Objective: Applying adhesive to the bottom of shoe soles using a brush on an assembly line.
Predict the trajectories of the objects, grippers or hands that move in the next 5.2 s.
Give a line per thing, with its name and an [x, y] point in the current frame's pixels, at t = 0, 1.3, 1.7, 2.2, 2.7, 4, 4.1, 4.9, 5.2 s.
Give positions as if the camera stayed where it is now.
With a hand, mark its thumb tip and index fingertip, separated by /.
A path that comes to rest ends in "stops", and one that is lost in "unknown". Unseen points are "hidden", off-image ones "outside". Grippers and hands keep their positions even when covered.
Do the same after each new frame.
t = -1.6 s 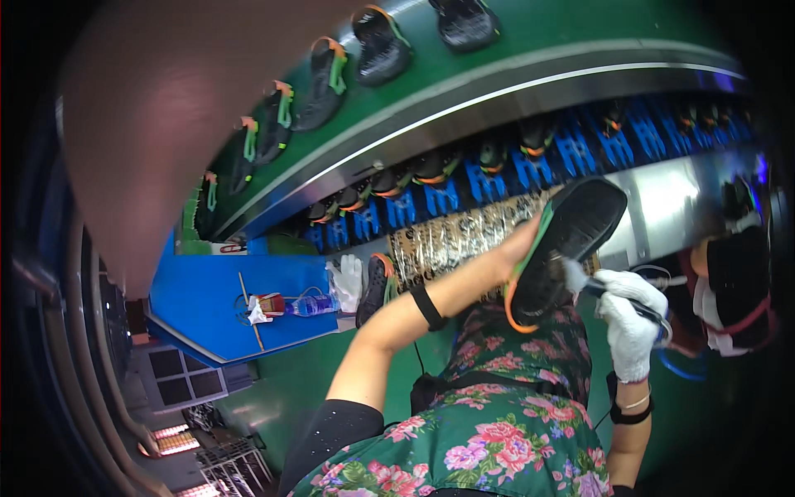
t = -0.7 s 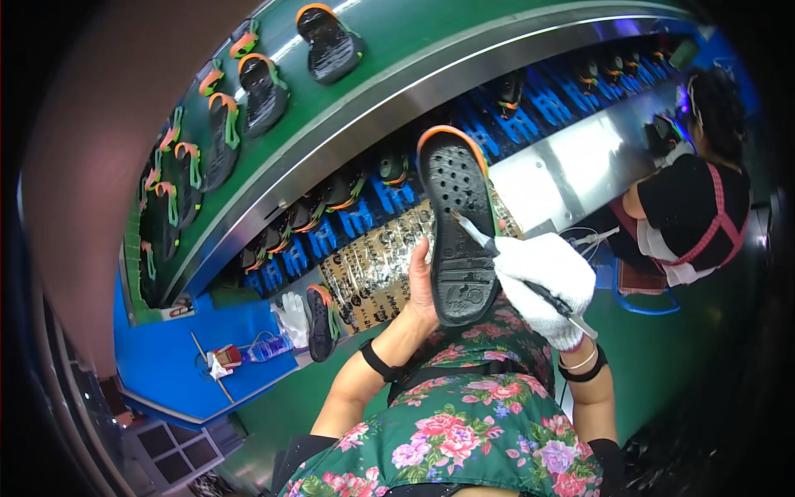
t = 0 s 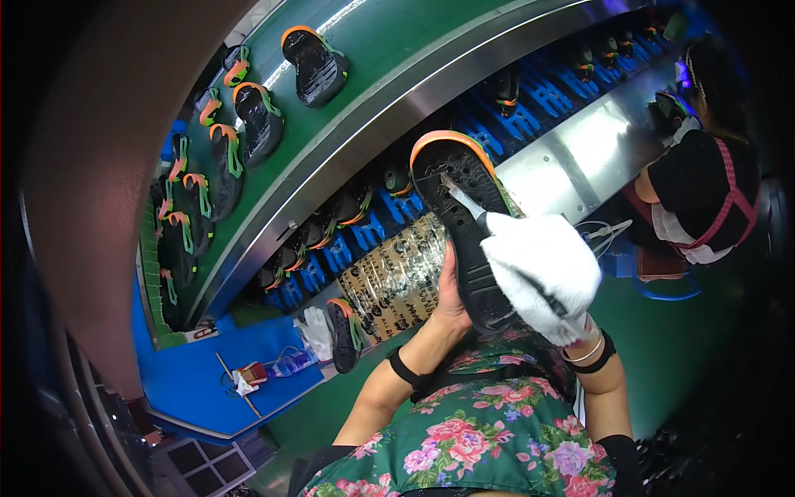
black shoe sole with orange and green trim: [470, 230] [443, 189] [440, 188] [454, 184] [466, 176] [534, 189] [536, 191] [555, 199] [546, 182]
glue brush with black handle and feed tube: [497, 236] [507, 271] [515, 269] [521, 237] [528, 247] [545, 298] [549, 292] [555, 290] [555, 270]
left hand: [437, 241]/[491, 228] [400, 200]/[484, 168] [402, 199]/[479, 171] [413, 198]/[486, 170] [433, 187]/[508, 172] [480, 195]/[529, 196] [477, 195]/[525, 198] [489, 197]/[531, 197] [476, 186]/[523, 183]
right hand: [502, 280]/[494, 247] [504, 287]/[501, 269] [510, 288]/[510, 280] [523, 262]/[517, 246] [530, 261]/[529, 251] [545, 316]/[541, 305] [547, 311]/[544, 300] [554, 304]/[555, 295] [551, 285]/[551, 273]

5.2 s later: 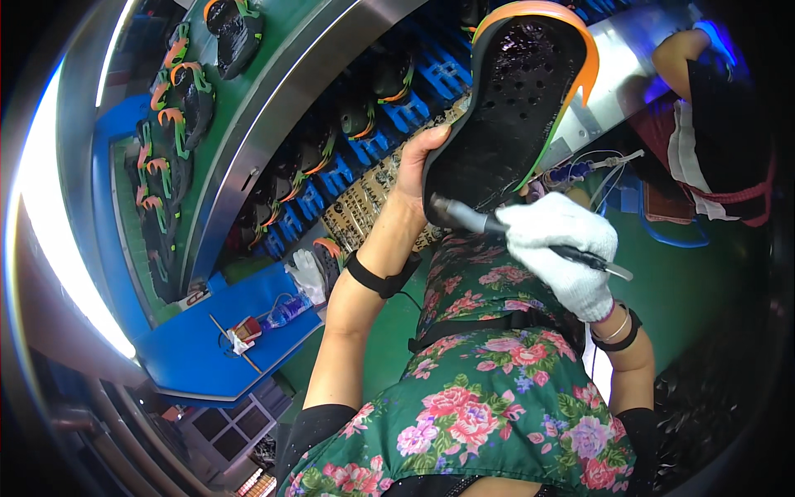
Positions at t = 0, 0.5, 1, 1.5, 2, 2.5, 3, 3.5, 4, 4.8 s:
black shoe sole with orange and green trim: [509, 118] [498, 150] [469, 118] [301, 22] outside outside stops
glue brush with black handle and feed tube: [517, 234] [574, 150] [524, 219] [589, 196] [563, 193] [553, 186] [563, 184] [551, 186] [557, 196] [552, 194]
left hand: [419, 127]/[480, 120] [436, 150]/[506, 155] [415, 125]/[477, 122] [240, 90]/[371, 5] [250, 7]/outside [253, 28]/outside outside outside outside outside
right hand: [512, 251]/[510, 238] [563, 158]/[556, 144] [512, 228]/[509, 211] [601, 201]/[601, 182] [568, 198]/[563, 178] [561, 188]/[555, 169] [555, 185]/[549, 167] [544, 187]/[537, 169] [552, 198]/[545, 176] [550, 198]/[543, 176]

